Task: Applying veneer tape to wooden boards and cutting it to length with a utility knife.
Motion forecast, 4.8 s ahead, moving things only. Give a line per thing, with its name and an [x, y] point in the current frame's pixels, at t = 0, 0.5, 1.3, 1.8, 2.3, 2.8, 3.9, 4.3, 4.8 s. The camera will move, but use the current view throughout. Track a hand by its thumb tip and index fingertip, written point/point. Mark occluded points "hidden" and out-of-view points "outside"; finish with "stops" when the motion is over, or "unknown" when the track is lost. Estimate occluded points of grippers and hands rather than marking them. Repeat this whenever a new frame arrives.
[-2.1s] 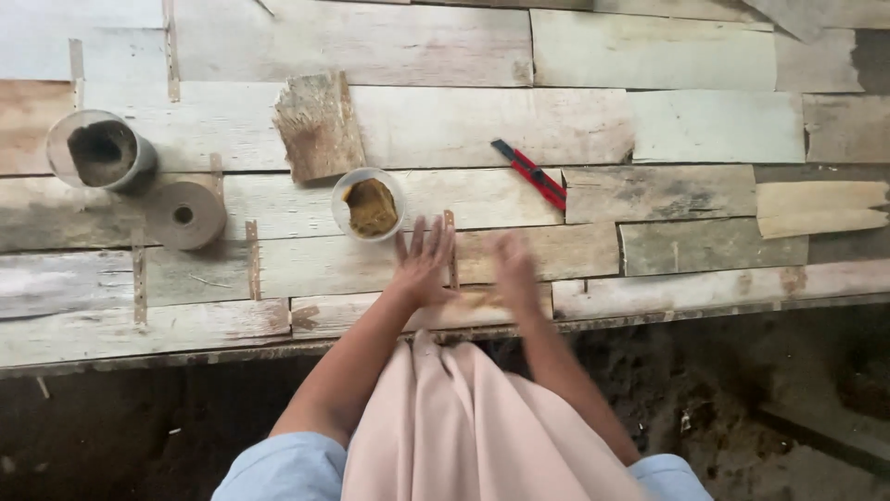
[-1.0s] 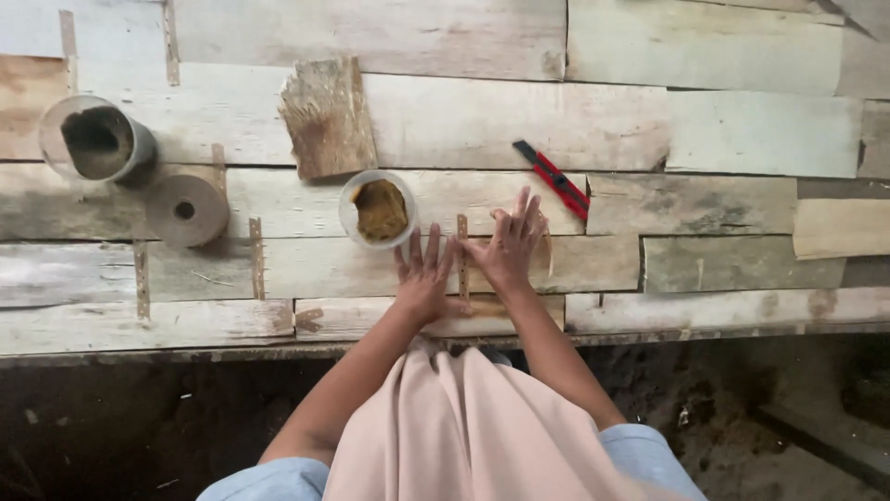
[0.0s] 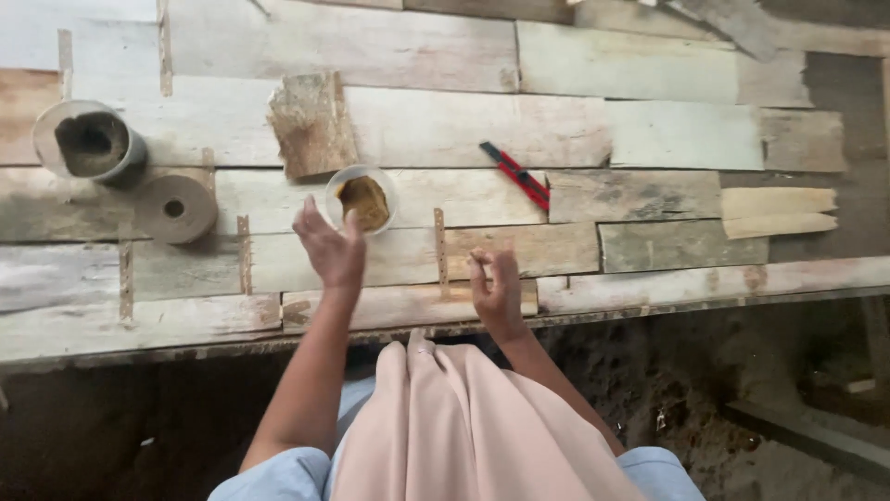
plastic cup with yellow-brown sponge: [362, 200] [511, 241] [489, 259] [489, 259] [489, 259] [489, 259] [489, 259] [489, 259] hidden
strip of perforated brown tape: [480, 260] [547, 265] [525, 233] [492, 235] [512, 233] [485, 249] [434, 194] [318, 52] outside
left hand: [355, 217]/[313, 196] [493, 235]/[497, 217] [483, 276]/[483, 286] [474, 269]/[470, 285] [493, 265]/[493, 280] [438, 221]/[419, 203] [411, 142]/[417, 141] [311, 52]/[321, 45] [311, 45]/outside
right hand: [468, 261]/[471, 254] [573, 230]/[580, 213] [553, 208]/[564, 181] [490, 293]/[470, 256] [531, 239]/[524, 221] [503, 260]/[508, 266] [424, 188]/[422, 189] [330, 62]/[331, 67] [324, 6]/[328, 16]

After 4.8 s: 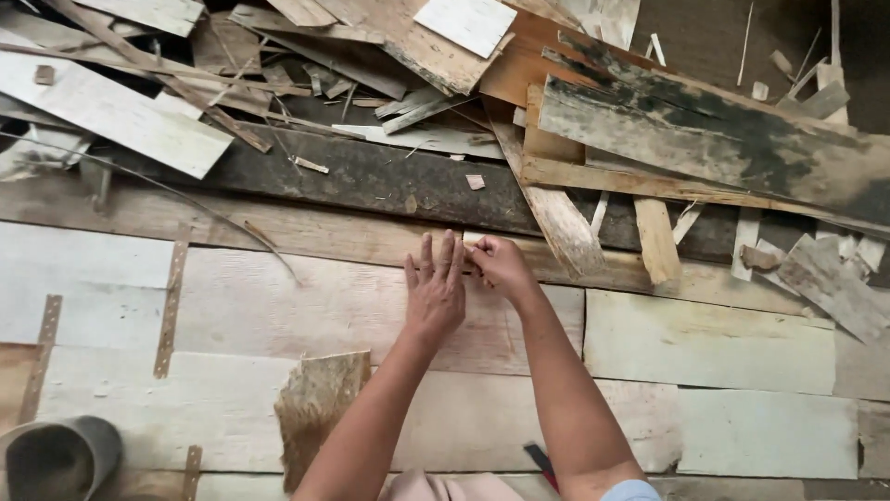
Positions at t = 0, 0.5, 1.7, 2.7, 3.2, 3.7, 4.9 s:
strip of perforated brown tape: [471, 248] [469, 248] [475, 256] [469, 254] [459, 253] stops
left hand: [457, 285]/[460, 241] [452, 282]/[459, 241] [452, 279]/[461, 242] [450, 279]/[462, 243] [452, 280]/[466, 245] [446, 287]/[450, 263] [438, 263]/[432, 260]
right hand: [471, 252]/[471, 257] [469, 256]/[477, 264] [481, 270]/[490, 235] [472, 262]/[477, 262] [467, 257]/[471, 257] [449, 255]/[454, 250] [468, 239]/[482, 228]

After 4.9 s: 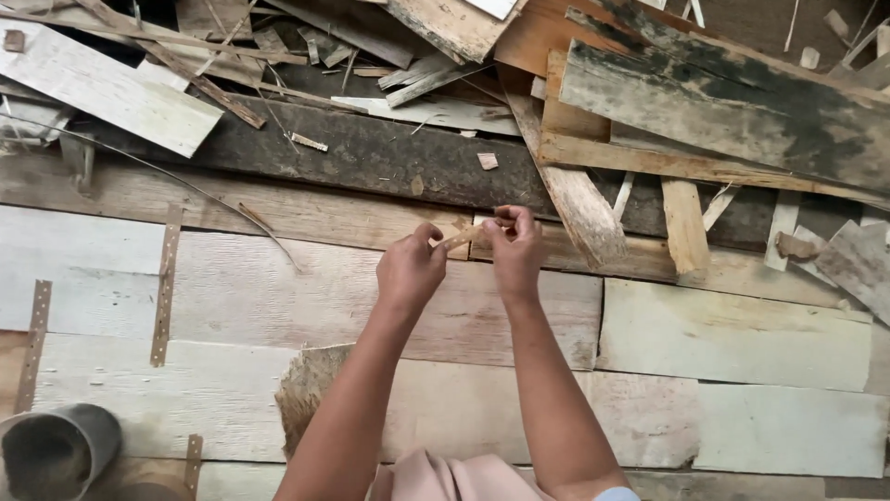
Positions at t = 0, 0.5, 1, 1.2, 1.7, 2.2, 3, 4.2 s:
strip of perforated brown tape: [463, 237] [464, 233] [447, 234] [448, 240] [463, 248] [462, 245] [451, 275] [457, 261]
left hand: [446, 250]/[440, 246] [441, 246]/[432, 238] [445, 252]/[436, 241] [449, 260]/[444, 244] [464, 282]/[459, 245] [457, 280]/[459, 243] [424, 290]/[441, 240] [446, 247]/[470, 227]
right hand: [479, 225]/[495, 213] [491, 218]/[515, 209] [433, 173]/[448, 132] [434, 176]/[451, 135] [451, 167]/[468, 130] [468, 156]/[487, 117] [454, 294]/[453, 301] [459, 265]/[458, 274]

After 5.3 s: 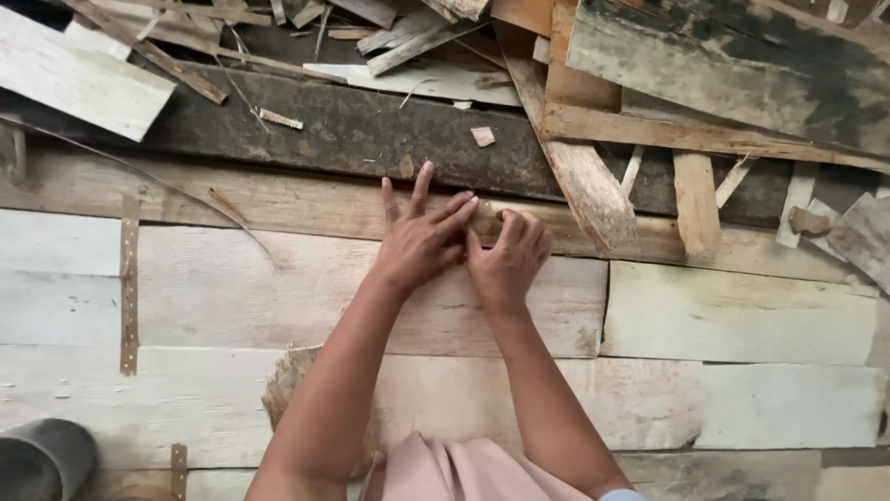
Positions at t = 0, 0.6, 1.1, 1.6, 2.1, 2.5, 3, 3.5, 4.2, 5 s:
clear plastic cup with dark putty: [42, 462] [42, 462] [42, 462] [42, 462] [42, 462] [42, 462] outside outside [764, 413] [799, 330]
strip of perforated brown tape: [470, 230] [464, 239] [460, 246] [604, 297] stops
left hand: [461, 252]/[475, 199] [465, 252]/[471, 186] [453, 235]/[472, 192] [428, 233]/[455, 212] [314, 457]/[320, 426] outside outside [492, 496]/[458, 453] [714, 402]/[682, 369] [729, 341]/[717, 314]
right hand: [466, 227]/[503, 212] [470, 195]/[521, 172] [467, 212]/[512, 169] [443, 288]/[476, 245] [327, 476]/[321, 477] [178, 483]/[145, 487] outside outside [732, 414]/[727, 390] [762, 337]/[758, 329]

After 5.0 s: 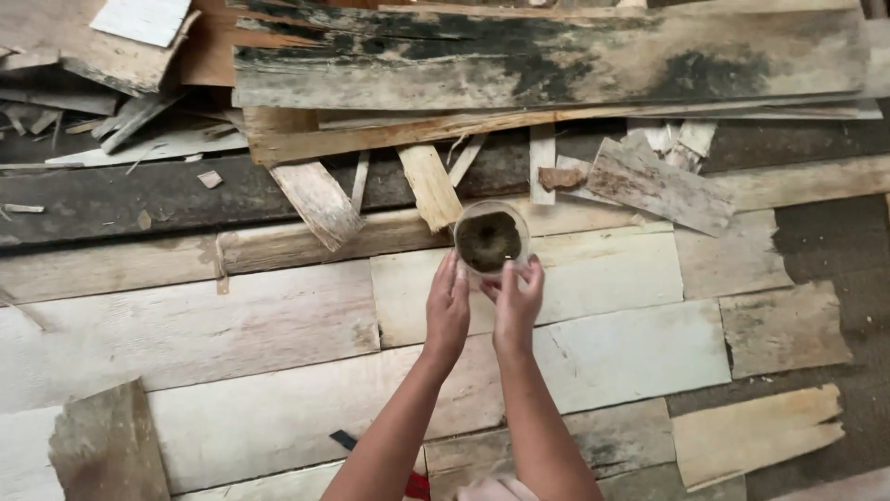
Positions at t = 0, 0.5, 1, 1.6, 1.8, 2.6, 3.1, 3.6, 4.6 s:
clear plastic cup with dark putty: [491, 239] [467, 212] stops
whitish-pink veneer scrap: [318, 203] [318, 203] [316, 178] [353, 152] [352, 145] [366, 136] stops
yellowish wood scrap: [430, 186] [430, 186] [402, 153] [408, 137] [406, 142] [391, 172] [391, 172] [391, 172] hidden
left hand: [461, 272]/[454, 248] [404, 243]/[406, 234] [316, 223]/[316, 210] [363, 187]/[349, 175] [382, 176]/[376, 175] [370, 369]/[376, 354] [379, 411]/[379, 395] [369, 435]/[365, 399] [149, 473]/[160, 457]
right hand: [511, 262]/[528, 258] [420, 273]/[430, 249] [386, 197]/[411, 174] [407, 194]/[431, 169] [413, 193]/[432, 170] [416, 314]/[411, 306] [406, 391]/[407, 368] [407, 396]/[406, 363] [115, 454]/[97, 444]

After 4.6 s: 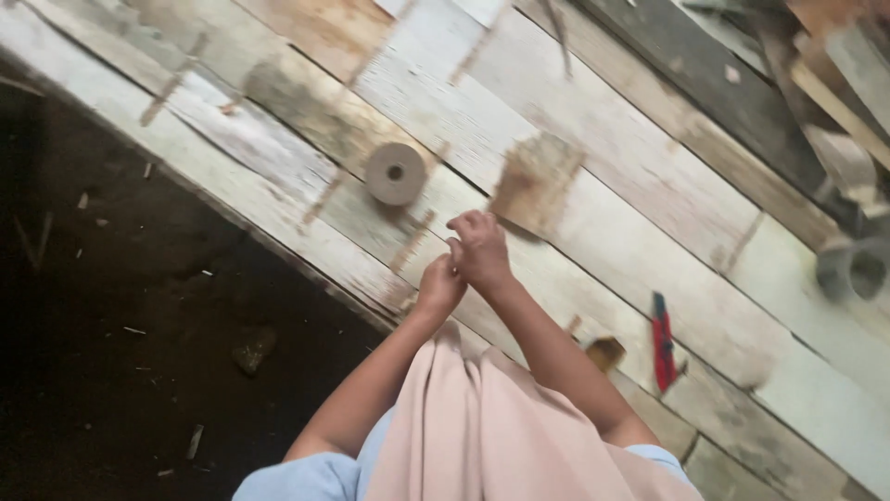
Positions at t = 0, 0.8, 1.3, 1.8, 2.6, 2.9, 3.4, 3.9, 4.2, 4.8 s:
roll of brown veneer tape: [395, 174] [434, 216] [487, 289] [585, 332] [635, 377] [617, 441] [503, 302] [507, 308] [512, 322] [512, 322]
red utility knife: [662, 341] [662, 341] [662, 341] [662, 341] [662, 341] [662, 341] [651, 338] [686, 372] [663, 410] [722, 461]
left hand: [462, 274]/[463, 268] [418, 220]/[406, 199] [471, 267]/[477, 261] [566, 302]/[573, 308] [637, 349]/[634, 352] [629, 414]/[635, 409] [502, 289]/[498, 283] [524, 297]/[520, 277] [595, 342]/[605, 329] [725, 443]/[735, 438]
right hand: [450, 242]/[450, 228] [462, 202]/[454, 192] [527, 287]/[529, 268] [648, 348]/[649, 343] [729, 358]/[736, 356] [673, 352]/[683, 336] [642, 364]/[666, 348] [665, 370]/[669, 378] [656, 397]/[656, 398] [713, 449]/[709, 455]

